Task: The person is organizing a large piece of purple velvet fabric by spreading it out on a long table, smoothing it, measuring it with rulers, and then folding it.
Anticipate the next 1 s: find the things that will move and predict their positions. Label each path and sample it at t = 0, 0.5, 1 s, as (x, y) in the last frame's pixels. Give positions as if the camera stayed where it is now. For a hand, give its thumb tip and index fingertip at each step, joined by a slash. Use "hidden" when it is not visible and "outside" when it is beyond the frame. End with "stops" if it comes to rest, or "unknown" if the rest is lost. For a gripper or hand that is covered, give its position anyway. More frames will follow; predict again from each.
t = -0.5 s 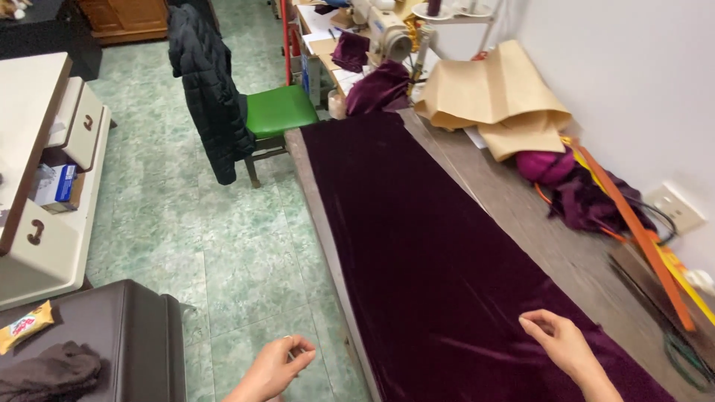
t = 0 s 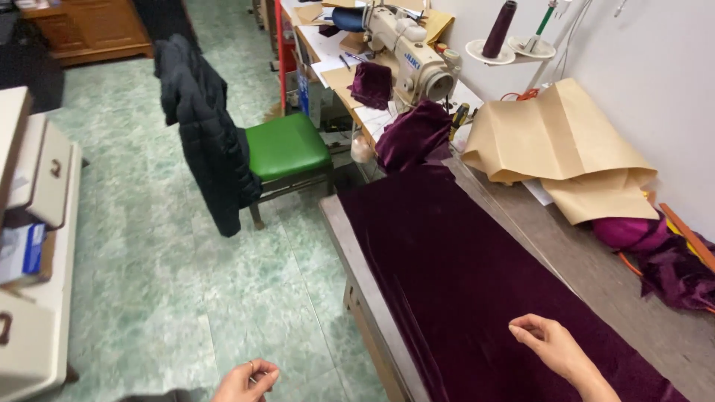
left hand: (276, 372)/(276, 376) (285, 244)/(287, 249) (322, 177)/(323, 183)
right hand: (512, 330)/(507, 329) (447, 239)/(446, 243) (443, 197)/(443, 203)

